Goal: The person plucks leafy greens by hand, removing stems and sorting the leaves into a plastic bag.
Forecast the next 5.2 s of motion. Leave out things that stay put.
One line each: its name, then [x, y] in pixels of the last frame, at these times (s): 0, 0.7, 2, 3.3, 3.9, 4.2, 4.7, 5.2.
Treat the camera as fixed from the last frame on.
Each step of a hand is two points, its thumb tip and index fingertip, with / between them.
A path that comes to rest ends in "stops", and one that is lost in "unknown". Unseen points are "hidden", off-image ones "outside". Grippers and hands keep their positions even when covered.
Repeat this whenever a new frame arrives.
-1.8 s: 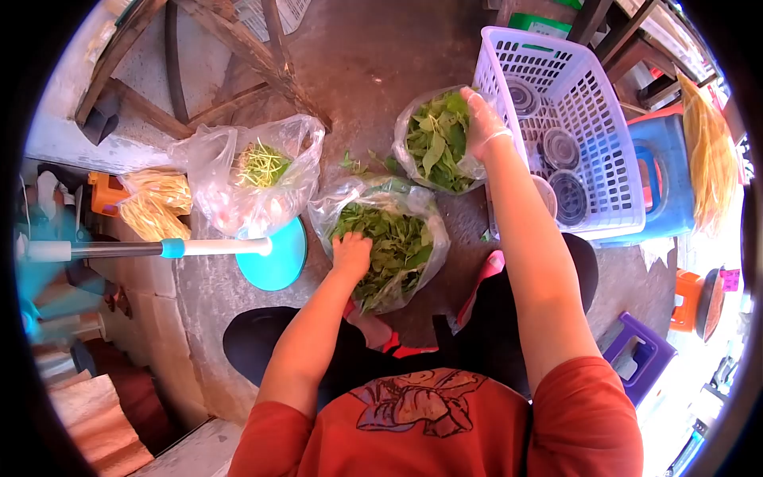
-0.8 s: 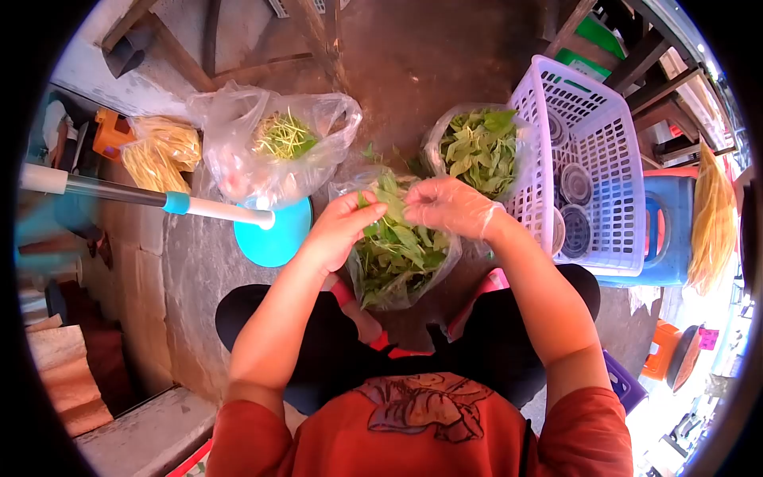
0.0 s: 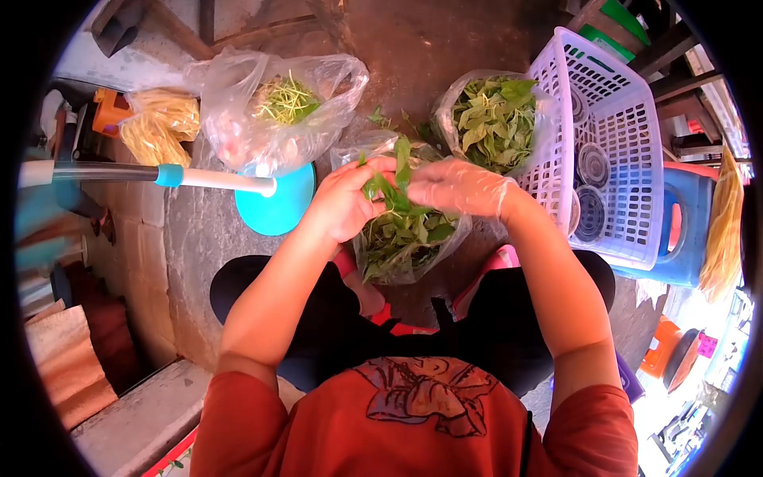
leafy green sprig: [391, 181] [372, 187] [392, 178] [405, 194] [393, 163] [399, 174] [399, 165] hidden
left hand: [374, 162]/[392, 165] [367, 159]/[388, 161] [393, 172]/[394, 183] [406, 179]/[406, 178] [385, 167]/[390, 173] [389, 167]/[394, 171] [391, 155]/[395, 159] [394, 197]/[394, 189]
right hand: [419, 200]/[421, 190] [406, 190]/[401, 177] [413, 177]/[410, 173] [465, 109]/[457, 115] [407, 185]/[412, 181] [408, 189]/[413, 184] [409, 176]/[409, 183] [462, 125]/[454, 125]

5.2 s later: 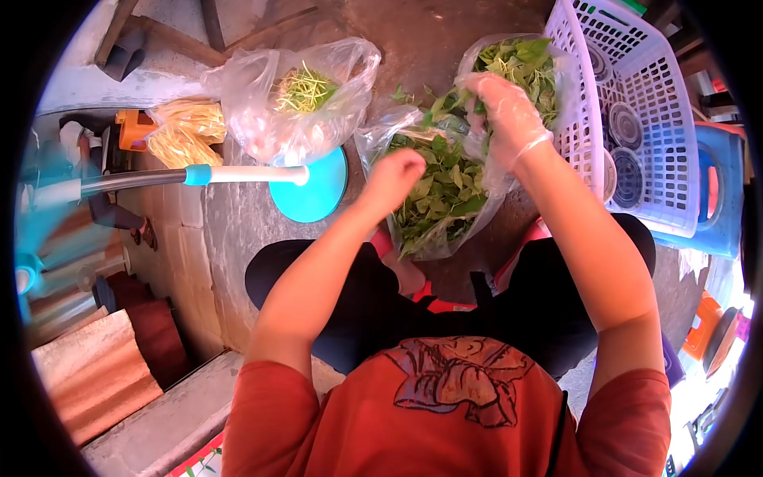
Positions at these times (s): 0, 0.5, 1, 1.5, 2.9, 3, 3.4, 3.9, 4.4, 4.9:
handful of plucked green leaves: [453, 107] [454, 107] [462, 88] [467, 106] [424, 121] [417, 126] [487, 101] [449, 175] [474, 136] [453, 173]
forked sprig with broad leaves: hidden hidden hidden [442, 194] [431, 162] [427, 162] [435, 147] [402, 153] [415, 145] [403, 145]
left hand: [419, 170]/[419, 162] [420, 196]/[424, 190] [401, 168]/[398, 166] [416, 184]/[409, 191] [429, 186]/[417, 185] [426, 183]/[418, 188] [417, 170]/[419, 177] [389, 166]/[394, 173] [396, 165]/[398, 174] [385, 159]/[393, 172]
right hand: [471, 86]/[464, 88] [468, 77]/[462, 80] [482, 59]/[474, 64] [476, 77]/[473, 75] [453, 138]/[459, 132] [448, 140]/[452, 136] [478, 79]/[478, 78] [437, 150]/[429, 144] [472, 89]/[468, 94] [434, 138]/[431, 132]

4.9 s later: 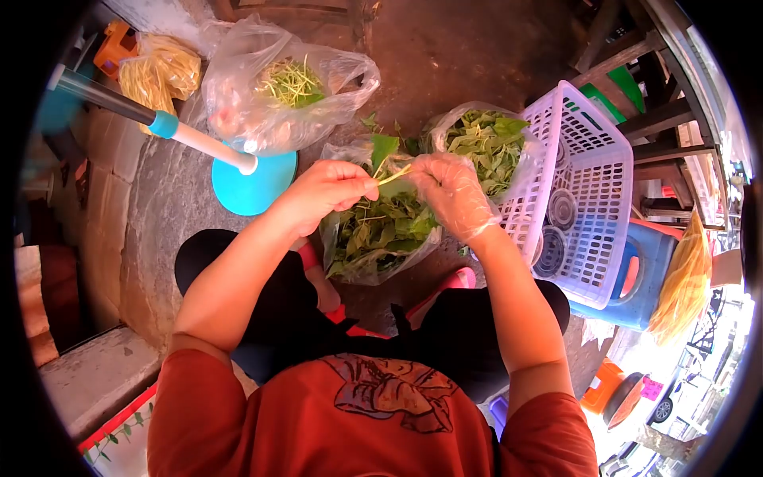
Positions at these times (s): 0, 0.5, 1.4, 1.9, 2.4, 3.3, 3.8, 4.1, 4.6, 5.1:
handful of plucked green leaves: [422, 215] [458, 174] [462, 182] [434, 219] [432, 185] [462, 174] [452, 223] [434, 230] [399, 231] [403, 243]
thin-stemmed leafy sprig: hidden hidden [383, 216] [397, 211] [383, 193] hidden hidden hidden hidden hidden
leafy green sprig: hidden hidden hidden hidden hidden hidden [400, 217] [378, 202] [373, 200] [387, 185]
left hand: [371, 183]/[370, 197] [381, 192]/[379, 204] [362, 221]/[362, 222] [376, 219]/[375, 221] [363, 201]/[362, 203] [358, 223]/[356, 221] [381, 213]/[377, 205] [375, 211]/[376, 192] [365, 196]/[367, 191] [373, 188]/[367, 184]
right hand: [417, 180]/[415, 174] [480, 144]/[470, 144] [485, 132]/[474, 133] [417, 202]/[413, 188] [447, 158]/[449, 155] [486, 132]/[478, 132] [440, 192]/[439, 191] [419, 196]/[415, 190] [386, 202]/[393, 186] [390, 199]/[398, 201]

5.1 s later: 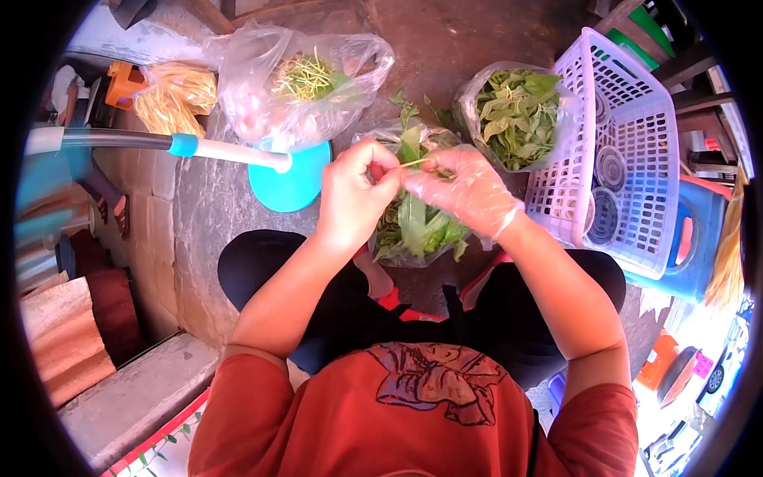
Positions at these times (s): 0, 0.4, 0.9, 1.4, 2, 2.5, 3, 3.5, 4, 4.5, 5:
handful of plucked green leaves: [439, 224] [452, 162] [433, 200] [480, 119] [601, 83] [512, 91] [511, 107] [511, 107] hidden hidden hidden
leafy green sprig: [411, 165] [413, 157] [390, 145] [284, 63] hidden hidden hidden hidden hidden hidden hidden
small leafy sprig: hidden hidden hidden hidden hidden hidden hidden hidden hidden [410, 196] [417, 177]
left hand: [397, 170]/[389, 168] [401, 171]/[391, 166] [393, 165]/[383, 160] [290, 70]/[287, 70] [372, 66]/[369, 58] [477, 103]/[477, 106] [471, 102]/[468, 101] [482, 261]/[473, 232] [465, 273]/[462, 239] [384, 210]/[393, 193] [386, 172]/[391, 168]
right hand: [416, 180]/[427, 180] [454, 132]/[452, 126] [432, 162]/[437, 165] [509, 89]/[498, 91] [640, 85]/[627, 77] [518, 89]/[527, 89] [486, 95]/[489, 93] [521, 81]/[517, 76] [438, 139]/[436, 137] [427, 205]/[436, 202] [441, 178]/[434, 185]

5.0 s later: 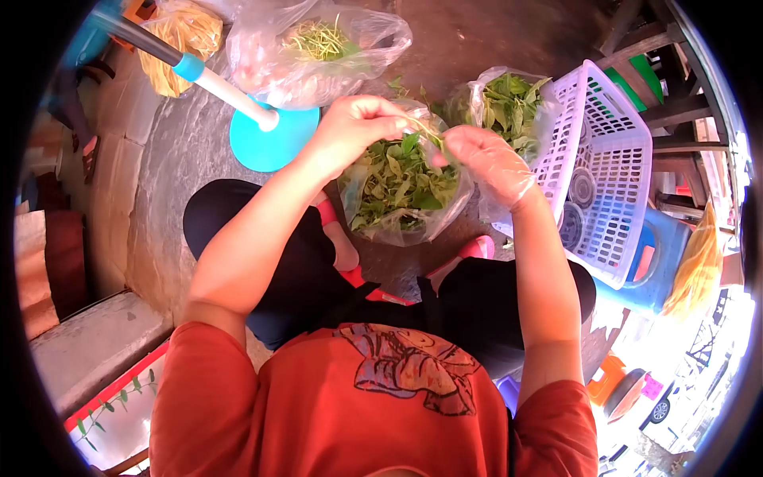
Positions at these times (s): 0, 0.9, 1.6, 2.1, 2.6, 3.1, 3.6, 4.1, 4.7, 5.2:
small leafy sprig: [429, 135] [443, 130] [418, 124] [412, 135] hidden hidden hidden hidden hidden hidden
small leafy sprig: hidden hidden hidden hidden hidden [409, 137] [415, 122] [407, 116] [441, 128] hidden
left hand: [403, 123]/[406, 122] [383, 99]/[386, 106] [418, 139]/[408, 133] [398, 115]/[398, 114] [328, 86]/[320, 84] [399, 118]/[408, 125] [415, 130]/[410, 135] [406, 112]/[400, 119] [383, 87]/[380, 98] [366, 96]/[373, 98]
right hand: [452, 140]/[441, 147] [449, 110]/[438, 121] [454, 102]/[404, 108] [426, 121]/[422, 109] [415, 185]/[409, 180] [440, 100]/[433, 102] [443, 96]/[438, 98] [412, 122]/[408, 119] [445, 107]/[448, 101] [549, 92]/[543, 88]

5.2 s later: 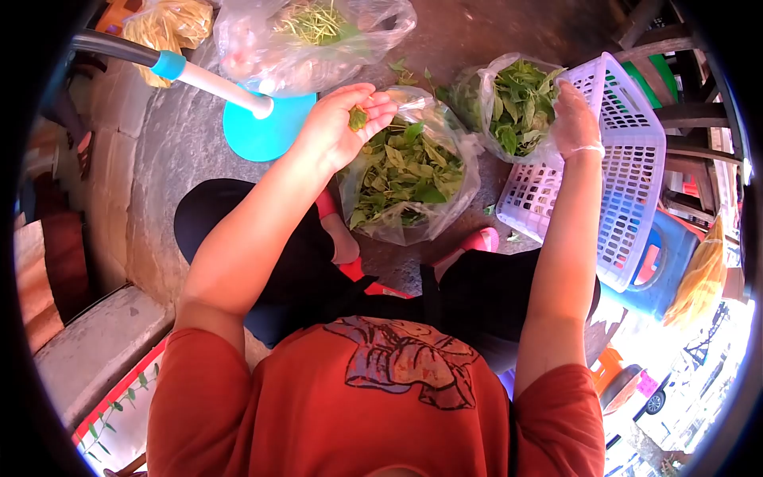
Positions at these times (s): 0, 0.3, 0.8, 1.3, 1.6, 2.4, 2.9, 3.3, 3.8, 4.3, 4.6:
small leafy sprig: hidden hidden hidden [422, 141] [417, 113] [450, 82] hidden hidden hidden hidden hidden
left hand: [364, 89]/[371, 90] outside [413, 176]/[412, 167] [428, 151]/[424, 148] [425, 136]/[425, 132] [405, 106]/[403, 109] [332, 22]/[335, 18] [402, 76]/[405, 69] [400, 160]/[393, 150] [410, 145]/[414, 139] [409, 140]/[412, 129]
right hand: [567, 87]/[560, 81] [572, 79]/[564, 75] [484, 100]/[479, 94] [430, 160]/[428, 142] [434, 133]/[435, 131] [449, 106]/[455, 103] [563, 86]/[562, 81] [548, 78]/[540, 71] [509, 97]/[503, 90] [432, 155]/[436, 140] [453, 125]/[454, 126]

